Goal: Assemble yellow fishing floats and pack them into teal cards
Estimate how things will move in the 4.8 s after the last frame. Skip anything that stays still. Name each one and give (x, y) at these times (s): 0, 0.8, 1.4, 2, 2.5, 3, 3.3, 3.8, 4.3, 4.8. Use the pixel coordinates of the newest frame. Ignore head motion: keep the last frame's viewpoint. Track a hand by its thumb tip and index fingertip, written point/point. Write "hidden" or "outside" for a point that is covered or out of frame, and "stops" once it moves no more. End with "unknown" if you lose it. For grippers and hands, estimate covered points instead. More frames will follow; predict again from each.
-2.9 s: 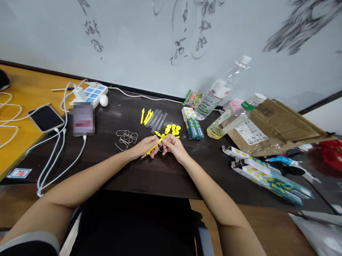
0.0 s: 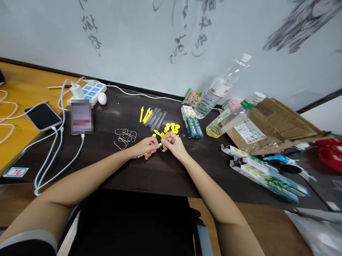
yellow float stem with wire hook: (150, 151) (151, 149) (154, 147) (155, 149) (155, 147) (155, 147) (154, 147) (155, 142) (159, 138) (156, 133)
left hand: (163, 145)/(157, 146) (160, 148)/(158, 152) (158, 149)/(158, 153) (160, 149)/(157, 153) (158, 148)/(155, 152) (157, 147)/(157, 152) (157, 148)/(155, 152) (158, 143)/(160, 140) (161, 139)/(160, 142) (145, 119)/(152, 127)
right hand: (161, 141)/(165, 141) (160, 144)/(163, 144) (160, 144)/(163, 147) (159, 146)/(163, 147) (161, 147)/(162, 149) (160, 147)/(162, 149) (159, 146)/(161, 149) (160, 142)/(161, 145) (162, 140)/(161, 140) (164, 137)/(167, 139)

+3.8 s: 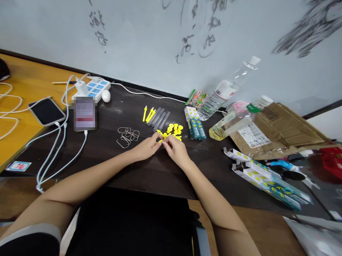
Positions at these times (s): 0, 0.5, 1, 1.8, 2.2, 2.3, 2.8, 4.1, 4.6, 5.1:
yellow float stem with wire hook: (158, 142) (163, 138) (160, 133) (158, 138) (147, 133) (147, 134) (150, 138) (145, 150) (144, 151) (144, 153)
left hand: (161, 143)/(163, 140) (164, 140)/(163, 143) (149, 118)/(156, 126) (160, 131)/(162, 128) (151, 126)/(154, 123) (152, 127)/(155, 124) (157, 127)/(163, 129) (158, 136)/(159, 139) (161, 136)/(160, 141) (160, 138)/(162, 142)
right hand: (163, 142)/(164, 145) (165, 140)/(164, 140) (168, 137)/(170, 140) (157, 150)/(154, 153) (157, 155)/(153, 159) (160, 148)/(157, 152) (182, 138)/(178, 137) (179, 138)/(175, 135) (179, 139)/(177, 137) (179, 135)/(178, 135)

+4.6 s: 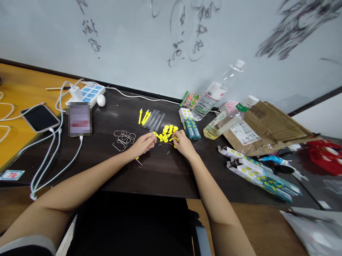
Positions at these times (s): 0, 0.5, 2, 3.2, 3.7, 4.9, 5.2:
yellow float stem with wire hook: (140, 154) (141, 156) hidden (146, 157) (145, 161) (135, 162) (143, 157)
yellow slotted float tip: hidden hidden (167, 142) (169, 144) (167, 146) (158, 145) (159, 143)
left hand: (157, 138)/(155, 143) (156, 139)/(158, 143) (159, 145)/(158, 150) (160, 149)/(160, 155) (159, 153)/(158, 157) (154, 147)/(153, 151) (155, 145)/(155, 149)
right hand: (175, 140)/(172, 138) (174, 137)/(174, 137) (161, 144)/(160, 142) (162, 148)/(162, 148) (161, 149)/(161, 150) (160, 148)/(159, 149) (159, 146)/(159, 148)

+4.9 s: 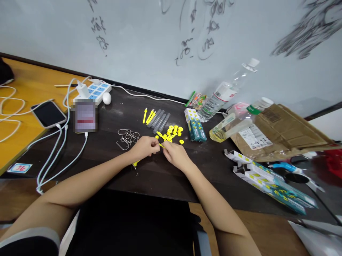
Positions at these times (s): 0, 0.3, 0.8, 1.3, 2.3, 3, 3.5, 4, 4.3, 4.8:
yellow float stem with wire hook: (138, 161) (146, 157) (144, 157) (148, 155) (149, 153) (152, 150) (155, 149) (151, 148) (152, 148) (143, 145)
yellow slotted float tip: (162, 146) (163, 143) (166, 144) (166, 145) (167, 139) (157, 128) (159, 127) (158, 125) (158, 125) (150, 126)
left hand: (157, 148)/(157, 151) (158, 145)/(158, 150) (160, 142)/(160, 144) (162, 142)/(163, 146) (165, 142)/(164, 143) (159, 132)/(153, 131) (160, 134)/(155, 129) (157, 132)/(153, 127) (158, 132)/(153, 128) (148, 129)/(146, 127)
right hand: (164, 148)/(162, 150) (163, 147)/(162, 149) (163, 144)/(165, 144) (163, 145)/(164, 145) (168, 141)/(165, 134) (151, 159)/(151, 155) (156, 153)/(156, 154) (153, 157)/(154, 156) (152, 159)/(151, 159) (164, 140)/(161, 138)

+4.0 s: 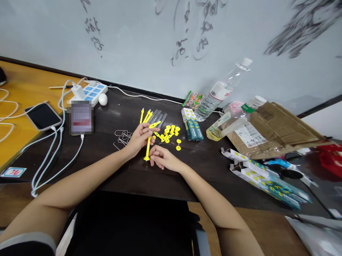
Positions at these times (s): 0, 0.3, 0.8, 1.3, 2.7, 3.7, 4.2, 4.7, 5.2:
yellow float stem with wire hook: (148, 148) (149, 148) (140, 146) (139, 148) (137, 155) stops
yellow slotted float tip: (154, 125) (154, 125) (147, 126) (148, 126) (159, 134) (155, 146) (160, 146) (163, 141) (163, 139)
clear plastic tube: (162, 121) (162, 121) (162, 121) (160, 123) hidden (181, 160) (190, 154) (188, 134) (189, 134)
left hand: (154, 132)/(150, 127) (154, 132)/(150, 128) (145, 129)/(143, 127) (145, 128)/(144, 126) (151, 130)/(153, 135) (157, 140)/(156, 145) (161, 141)/(161, 145) (161, 143)/(162, 141) (160, 142)/(158, 140)
right hand: (150, 157)/(151, 156) (149, 159)/(148, 159) (161, 140)/(159, 139) (161, 117)/(167, 120) (164, 133)/(161, 133) (184, 159)/(187, 155) (191, 157)/(192, 151) (197, 142)/(199, 138) (200, 127)/(193, 130)

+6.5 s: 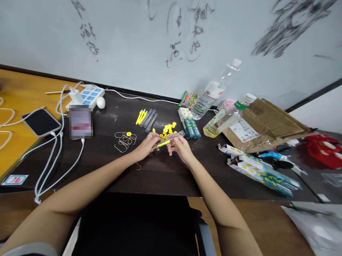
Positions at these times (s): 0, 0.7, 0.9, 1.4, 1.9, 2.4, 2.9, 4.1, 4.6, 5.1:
yellow float stem with wire hook: (146, 155) (151, 154) (163, 143) (171, 143) (167, 146) (170, 145) (169, 145) (164, 141) (157, 142) (158, 136)
yellow slotted float tip: (164, 143) (171, 149) (190, 137) (192, 134) (193, 137) (193, 139) (193, 139) (178, 133) (174, 135) (173, 130)
clear plastic tube: (169, 140) (177, 147) (192, 136) (191, 134) (184, 140) (184, 141) (182, 142) (170, 138) (163, 140) (163, 134)
left hand: (159, 137)/(160, 137) (151, 132)/(156, 133) (157, 135)/(159, 140) (165, 144)/(163, 152) (160, 138)/(166, 146) (165, 142)/(165, 145) (165, 142)/(166, 144) (165, 144)/(162, 147) (155, 135)/(156, 137) (158, 135)/(156, 138)
right hand: (174, 138)/(168, 138) (154, 158)/(152, 152) (170, 143)/(169, 140) (171, 142)/(167, 143) (161, 148)/(159, 148) (160, 149)/(159, 147) (159, 149)/(159, 146) (187, 130)/(177, 131) (181, 132)/(175, 133) (186, 130)/(181, 130)

